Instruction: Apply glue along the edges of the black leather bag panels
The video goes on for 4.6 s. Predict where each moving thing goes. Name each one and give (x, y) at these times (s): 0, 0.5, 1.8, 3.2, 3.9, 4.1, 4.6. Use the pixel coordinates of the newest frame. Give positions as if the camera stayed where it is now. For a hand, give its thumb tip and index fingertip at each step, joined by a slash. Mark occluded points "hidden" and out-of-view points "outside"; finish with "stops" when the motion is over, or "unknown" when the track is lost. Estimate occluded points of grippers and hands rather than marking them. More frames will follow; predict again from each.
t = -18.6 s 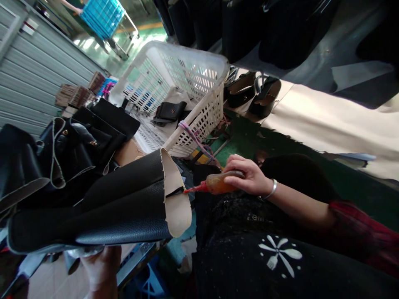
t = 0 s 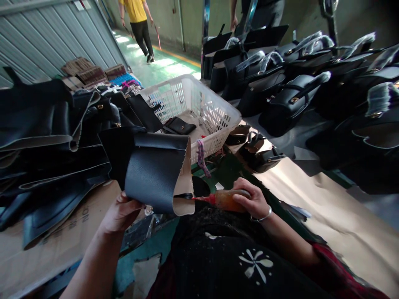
amber glue bottle with red nozzle: (229, 200) (230, 200) (233, 187) (215, 187) (209, 183) (206, 179) (208, 189)
black leather bag shell with clasp: (155, 172) (154, 172) hidden hidden (134, 195) stops
right hand: (232, 194)/(232, 195) (232, 194)/(233, 196) (240, 179)/(238, 183) (217, 180)/(220, 183) (209, 177)/(212, 180) (208, 173)/(211, 175) (209, 182)/(211, 185)

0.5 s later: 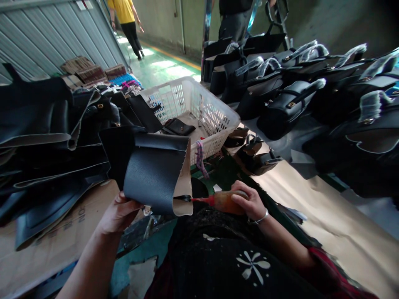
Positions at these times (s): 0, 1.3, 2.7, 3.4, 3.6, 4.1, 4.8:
amber glue bottle with red nozzle: (228, 202) (232, 189) (214, 189) (208, 185) (205, 180) (207, 190) (206, 189)
black leather bag shell with clasp: (153, 173) hidden hidden (133, 195) stops
right hand: (230, 195)/(232, 198) (238, 181)/(237, 185) (216, 182)/(219, 185) (208, 178)/(211, 181) (207, 174)/(210, 177) (208, 183)/(210, 186) (207, 181)/(210, 184)

